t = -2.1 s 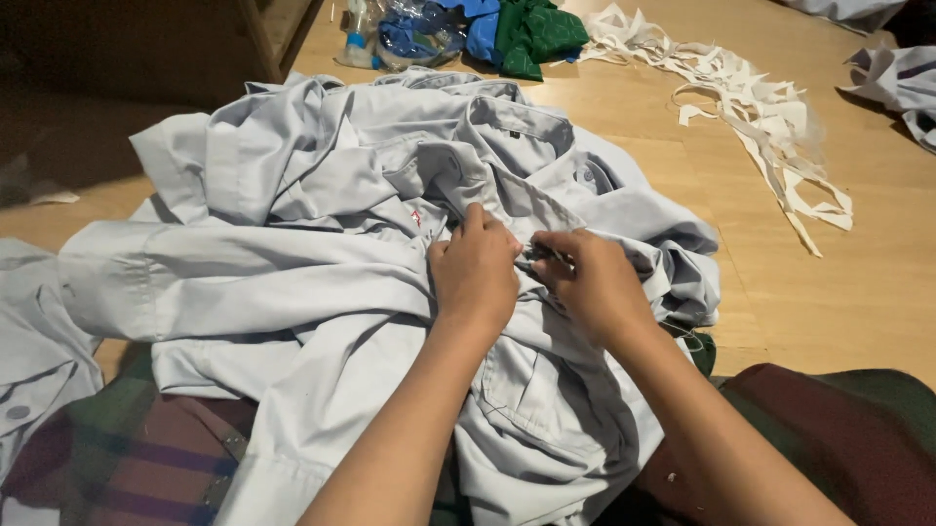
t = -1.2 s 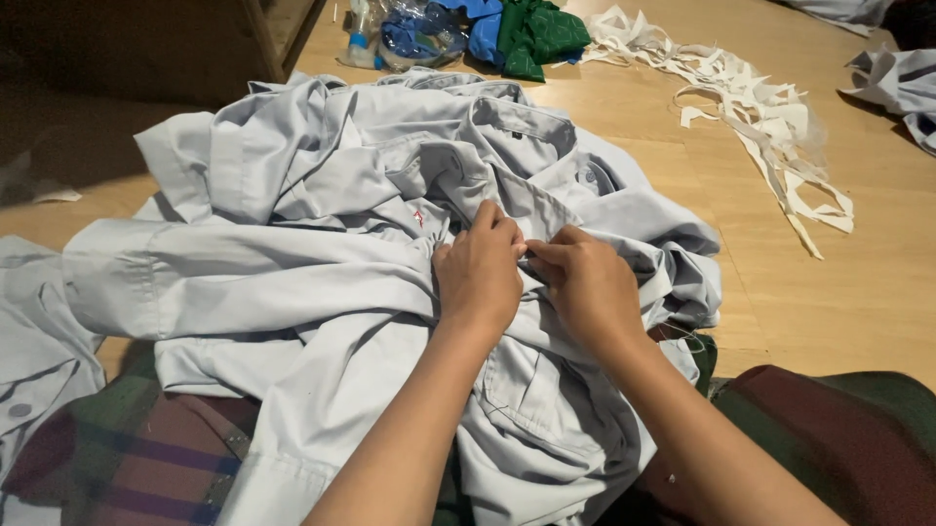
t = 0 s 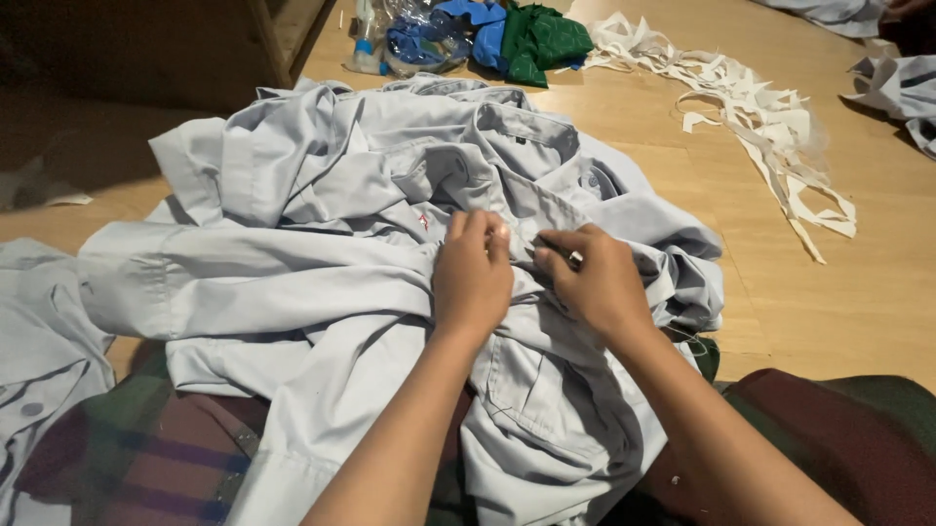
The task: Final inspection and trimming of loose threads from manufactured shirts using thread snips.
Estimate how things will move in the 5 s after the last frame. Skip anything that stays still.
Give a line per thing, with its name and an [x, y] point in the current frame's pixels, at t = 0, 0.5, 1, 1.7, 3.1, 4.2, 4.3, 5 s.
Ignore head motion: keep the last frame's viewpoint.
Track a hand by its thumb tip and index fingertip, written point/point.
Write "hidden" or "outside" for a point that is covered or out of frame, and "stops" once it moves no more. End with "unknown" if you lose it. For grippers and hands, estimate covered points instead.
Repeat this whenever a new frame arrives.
black thread snips: [562, 253] [547, 252] [546, 261] [488, 194] [501, 211] [606, 302] [605, 315] [605, 296]
light blue shirt with green badge: [493, 336] [472, 324] [481, 313] [473, 312] [467, 301] [483, 329] [476, 334] [496, 328]
left hand: [502, 231]/[500, 241] [483, 234]/[459, 205] [458, 185]/[450, 188] [459, 201]/[458, 195] [460, 196]/[461, 204] [487, 264]/[474, 213] [494, 278]/[490, 242] [577, 218]/[528, 219]
right hand: [543, 258]/[540, 239] [525, 250]/[531, 211] [529, 263]/[526, 229] [467, 204]/[469, 163] [492, 228]/[486, 199] [639, 267]/[614, 264] [651, 265]/[623, 261] [570, 263]/[581, 272]

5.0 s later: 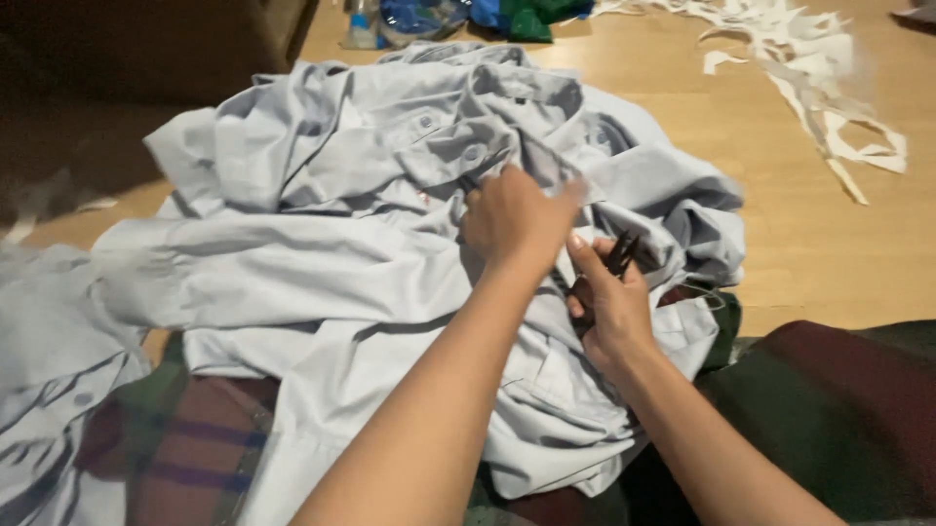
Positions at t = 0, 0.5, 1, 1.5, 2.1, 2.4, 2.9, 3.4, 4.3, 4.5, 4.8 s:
black thread snips: [614, 263] [606, 282] [561, 238] [588, 313] [599, 304] [648, 249] [623, 209] [597, 227] [602, 248] stops
light blue shirt with green badge: [505, 304] [505, 314] [483, 304] [500, 312] [503, 330] [506, 321] [497, 308] stops
left hand: [579, 185]/[531, 191] [535, 188]/[526, 184] [522, 171]/[494, 182] [550, 262]/[571, 223] [549, 264]/[561, 235] [529, 278]/[579, 240] [525, 202]/[532, 181] [534, 225]/[548, 210] [564, 240]/[567, 229] [566, 233]/[567, 222] [564, 239]/[561, 231]
right hand: [574, 232]/[588, 241] [579, 253]/[592, 267] [528, 231]/[541, 253] [600, 231]/[591, 269] [633, 247]/[611, 236] [615, 218]/[619, 217] [596, 188]/[598, 218] [577, 215]/[575, 239] [574, 221]/[576, 248] [576, 217]/[580, 248] [581, 218]/[579, 252]

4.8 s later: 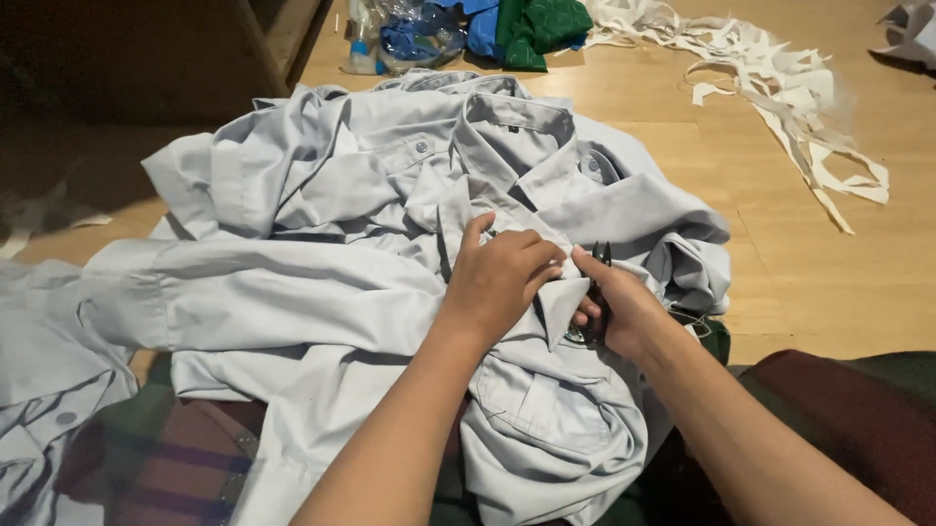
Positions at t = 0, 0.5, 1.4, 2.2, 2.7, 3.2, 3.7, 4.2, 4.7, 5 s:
black thread snips: [600, 270] [623, 246] [560, 227] [486, 222] [488, 222] [527, 219] [503, 217] [492, 239] [504, 241] [507, 239]
light blue shirt with green badge: [493, 342] [491, 332] [486, 329] [476, 333] stops
left hand: [558, 268]/[555, 260] [523, 252]/[502, 207] [453, 193]/[450, 181] [413, 206]/[427, 200] [411, 207]/[424, 203] [448, 219]/[449, 216] [443, 216]/[448, 221] [440, 215]/[446, 222] [450, 217]/[451, 221] [461, 222]/[460, 225]
right hand: [575, 246]/[573, 279] [581, 232]/[590, 236] [552, 243]/[540, 224] [468, 235]/[468, 222] [460, 241]/[463, 228] [494, 215]/[494, 241] [466, 240]/[474, 226] [475, 250]/[469, 237] [497, 254]/[488, 235] [494, 253]/[492, 236]

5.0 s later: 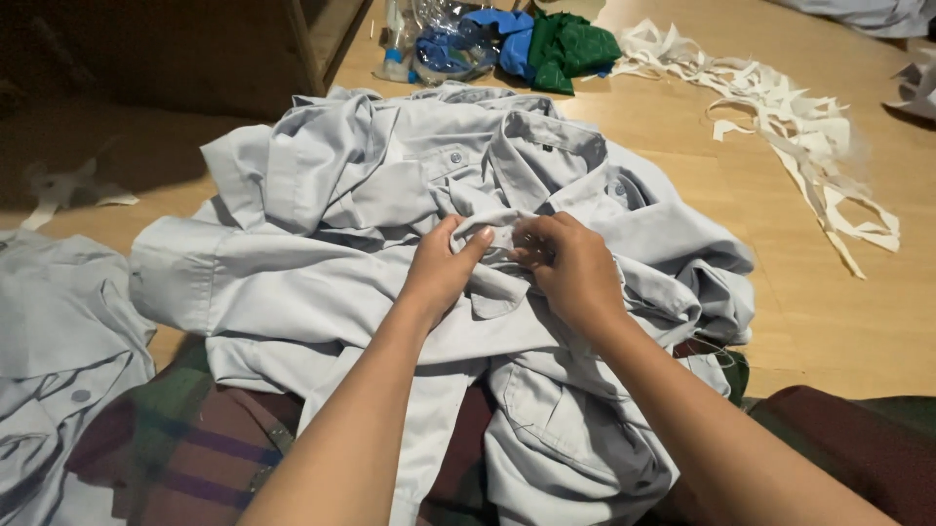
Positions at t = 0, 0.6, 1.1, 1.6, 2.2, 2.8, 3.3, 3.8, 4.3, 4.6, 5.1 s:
black thread snips: [538, 248] [566, 254] [574, 245] [537, 265] [569, 231] [541, 286] [527, 285] stops
left hand: [495, 228]/[491, 230] [476, 234]/[478, 238] [467, 230]/[473, 228] [461, 233]/[467, 232] [481, 269]/[484, 290] [475, 262]/[493, 288] [473, 262]/[494, 294] stops
right hand: [524, 261]/[523, 244] [546, 238]/[535, 246] [534, 261]/[537, 239] [499, 281]/[500, 274] [534, 259]/[539, 225] [534, 308]/[534, 272] [525, 305]/[522, 273] [526, 304]/[524, 276] stops

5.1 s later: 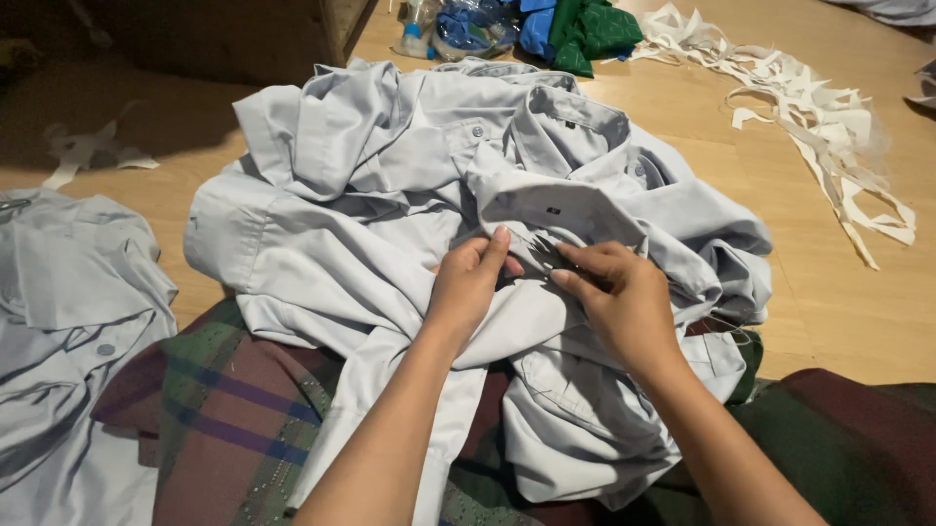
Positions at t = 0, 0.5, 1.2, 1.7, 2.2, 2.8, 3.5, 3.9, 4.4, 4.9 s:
black thread snips: [557, 260] [544, 248] [576, 251] [565, 240] [633, 204] [639, 211] [634, 241] [633, 240] [630, 247] [627, 199]
left hand: [500, 234]/[515, 270] [507, 233]/[517, 272] [509, 232]/[517, 274] [506, 228]/[516, 265] [501, 230]/[515, 271] [505, 229]/[503, 251] [519, 193]/[500, 188] [557, 212]/[557, 203] [552, 188]/[541, 199] [543, 229]/[535, 211]
right hand: [554, 280]/[557, 249] [543, 266]/[544, 240] [554, 251]/[560, 227] [518, 241]/[525, 227] [606, 195]/[602, 230] [609, 210]/[612, 238] [609, 236]/[606, 252] [603, 237]/[606, 261] [604, 241]/[603, 263] [623, 214]/[610, 176]

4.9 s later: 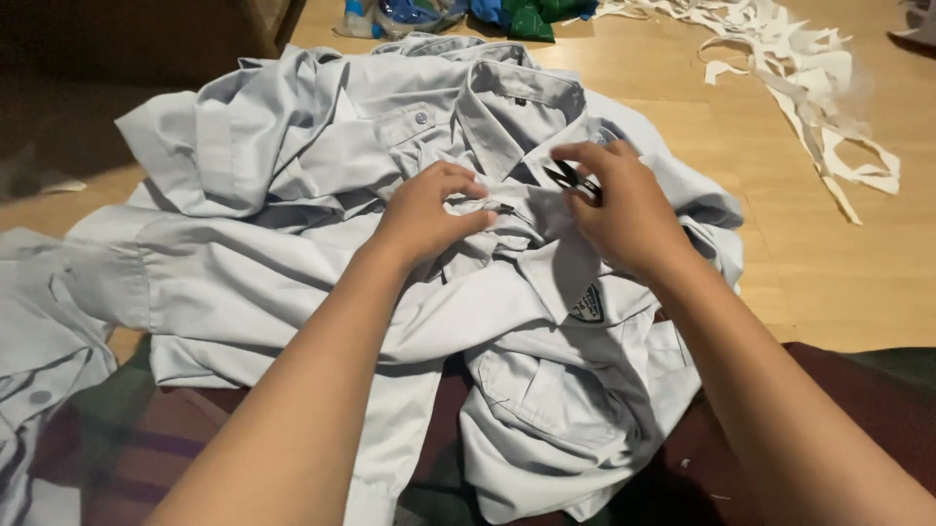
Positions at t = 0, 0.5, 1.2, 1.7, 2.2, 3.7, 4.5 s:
black thread snips: [576, 181] [515, 190] [523, 196] [509, 200] [505, 201] [515, 197] [504, 203]
right hand: [572, 198]/[555, 156] [514, 206]/[503, 190] [512, 198]/[508, 182] [502, 207]/[492, 188] [501, 208]/[495, 189] [504, 211]/[499, 187] [500, 212]/[496, 195]

